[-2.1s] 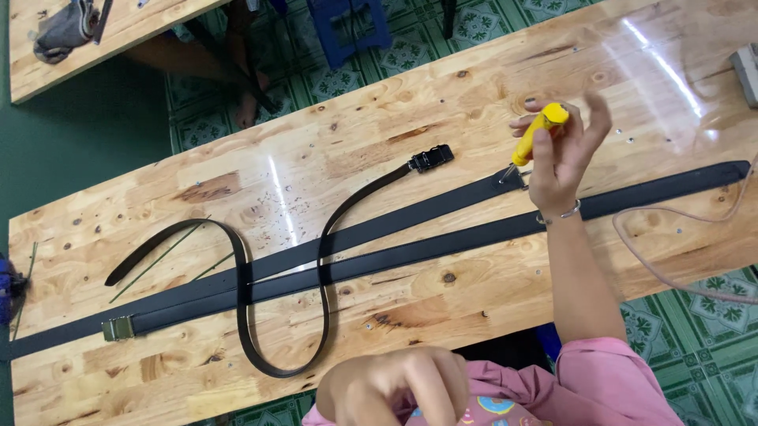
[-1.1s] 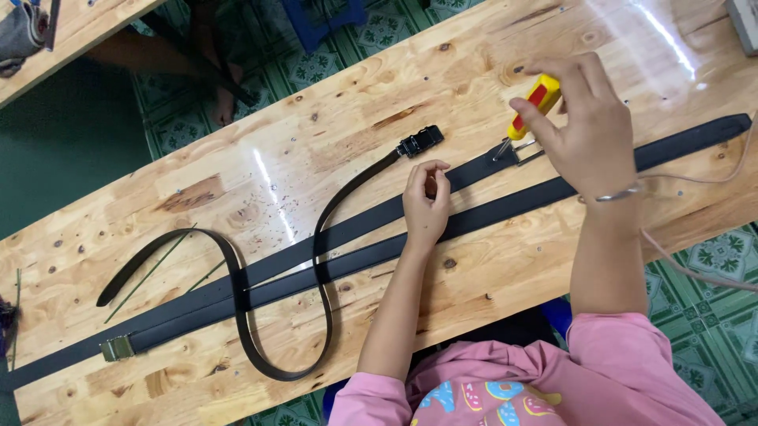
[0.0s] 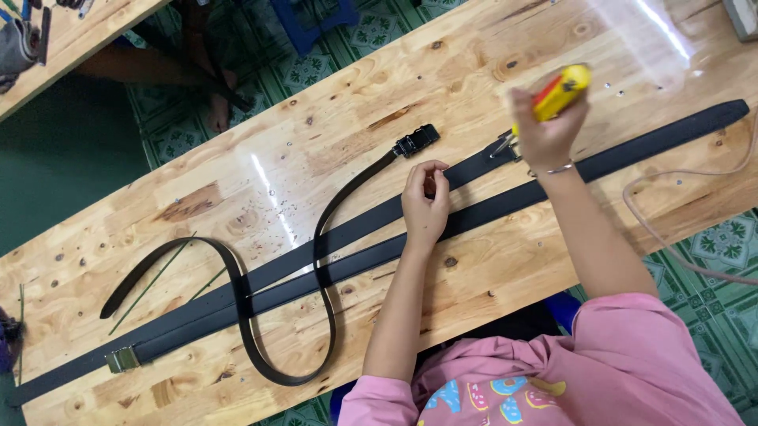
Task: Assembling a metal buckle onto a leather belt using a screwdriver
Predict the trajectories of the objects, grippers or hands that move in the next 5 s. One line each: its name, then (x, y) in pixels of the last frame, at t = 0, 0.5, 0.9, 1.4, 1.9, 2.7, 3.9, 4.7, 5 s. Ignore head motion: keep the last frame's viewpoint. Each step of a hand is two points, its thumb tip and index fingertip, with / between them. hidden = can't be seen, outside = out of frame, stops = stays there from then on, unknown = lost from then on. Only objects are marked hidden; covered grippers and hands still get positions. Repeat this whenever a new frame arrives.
yellow and red screwdriver: (544, 109) (553, 92) (547, 92) (557, 87) stops
black metal clamp buckle: (416, 141) (416, 141) (416, 141) (413, 143) (427, 143) (429, 160) (427, 162) (420, 165) (418, 166)
left hand: (438, 173)/(447, 169) (376, 172)/(363, 162) (383, 171)/(375, 161) (378, 174)/(381, 162) (403, 181)/(388, 169) (406, 177)/(402, 169) (406, 181)/(401, 163) (405, 182)/(392, 157) (403, 181)/(392, 157)
right hand: (516, 91)/(542, 84) (538, 94)/(548, 74) (527, 94)/(540, 75) (427, 159)/(403, 124) (419, 150)/(407, 131) (431, 170)/(410, 160) (425, 181)/(413, 157) (415, 182)/(403, 160) (413, 180)/(400, 160)

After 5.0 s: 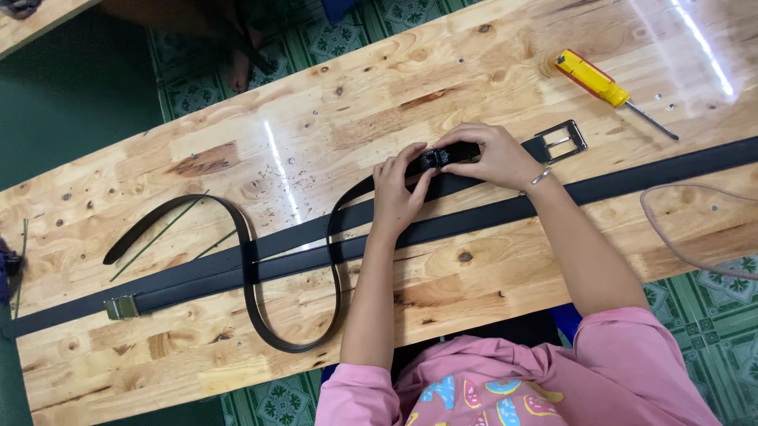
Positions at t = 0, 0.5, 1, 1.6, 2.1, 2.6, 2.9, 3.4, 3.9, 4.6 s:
curved dark leather belt strap: (259, 325) (257, 325) (257, 323) (258, 330) (257, 331) (255, 336) (255, 331) (257, 332) (259, 333) (266, 310)
black metal clamp buckle: (450, 155) (451, 156) (449, 155) (454, 152) (466, 155) (473, 157) (476, 160) (467, 156) (462, 148) (476, 121)
left hand: (431, 169)/(424, 142) (426, 174)/(425, 143) (425, 172)/(424, 146) (430, 170)/(434, 151) (445, 168)/(447, 147) (454, 169)/(456, 151) (455, 172)/(460, 154) (443, 165)/(447, 147) (446, 164)/(446, 150) (421, 156)/(415, 135)
right hand: (443, 170)/(432, 146) (443, 170)/(433, 148) (438, 171)/(429, 147) (437, 171)/(431, 144) (450, 176)/(435, 130) (453, 182)/(439, 129) (459, 188)/(447, 127) (447, 183)/(443, 117) (446, 172)/(444, 123) (464, 139)/(466, 110)

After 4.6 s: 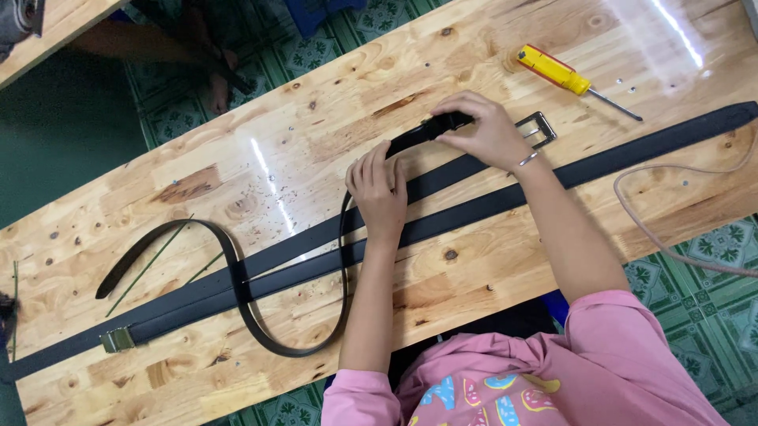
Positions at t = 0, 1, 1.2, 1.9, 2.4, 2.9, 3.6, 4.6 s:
yellow and red screwdriver: (573, 82) (573, 82) (573, 82) (574, 63) (565, 96) (579, 87) (599, 77) (594, 77)
black metal clamp buckle: (447, 122) (420, 143) (405, 133) (397, 130) stops
left hand: (397, 161)/(388, 141) (339, 170)/(340, 158) (339, 165)/(330, 159) (448, 193)/(426, 162) (428, 175)/(414, 158) stops
right hand: (436, 140)/(434, 113) (433, 160)/(431, 128) (496, 88)/(506, 61) (588, 34)/(563, 43) (582, 95)/(590, 65) (589, 79)/(595, 57) (623, 62)/(624, 46) (614, 62)/(615, 46)

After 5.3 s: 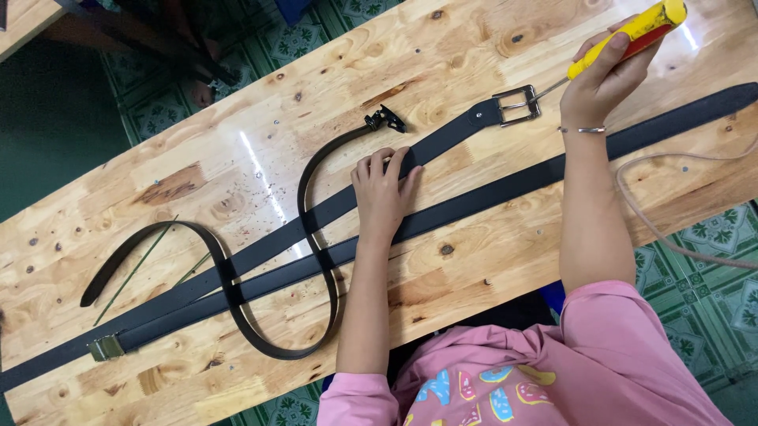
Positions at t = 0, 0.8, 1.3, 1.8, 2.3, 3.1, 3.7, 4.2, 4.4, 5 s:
yellow and red screwdriver: (600, 54) (590, 56) (591, 57) (601, 61) (543, 79) (520, 62) (516, 50) (527, 59) (523, 57) (517, 63)
right hand: (624, 39)/(637, 13) (613, 39)/(611, 26) (612, 43)/(614, 23) (622, 53)/(623, 39) (559, 69)/(558, 54) (485, 67)/(543, 33) (497, 56)/(543, 22) (529, 55)/(557, 26) (533, 56)/(559, 17) (508, 56)/(536, 37)

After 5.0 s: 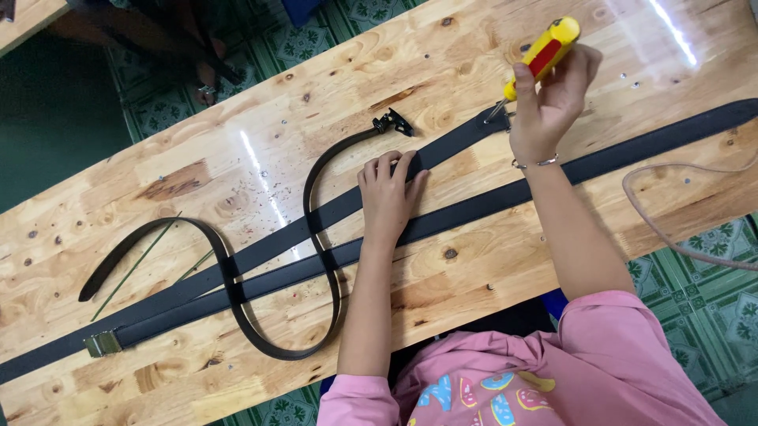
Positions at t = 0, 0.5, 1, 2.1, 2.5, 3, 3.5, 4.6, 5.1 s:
yellow and red screwdriver: (529, 71) (539, 79) (518, 64) (536, 73) (519, 84) (517, 75) (532, 74) (518, 81) (524, 72)
right hand: (520, 65)/(549, 46) (509, 67)/(590, 30) (497, 72)/(551, 33) (518, 79)/(549, 53) (484, 84)/(537, 77) (496, 74)/(526, 60) (532, 84)/(556, 50) (485, 85)/(530, 62) (514, 74)/(529, 61)

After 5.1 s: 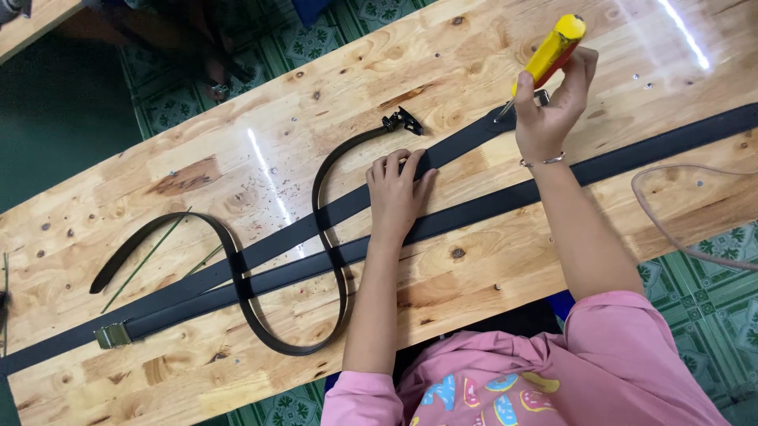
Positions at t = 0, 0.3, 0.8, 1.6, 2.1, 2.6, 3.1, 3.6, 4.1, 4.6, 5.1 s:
yellow and red screwdriver: (537, 70) (559, 74) (546, 70) (549, 67) (546, 77) (542, 70) (545, 64) (554, 73) (555, 70) (548, 68) (546, 67)
right hand: (527, 72)/(542, 59) (548, 69)/(599, 43) (529, 69)/(558, 48) (534, 68)/(569, 35) (526, 70)/(564, 53) (524, 71)/(572, 44) (536, 64)/(577, 41) (534, 62)/(592, 39) (533, 62)/(579, 38) (519, 73)/(566, 48) (520, 66)/(557, 49)

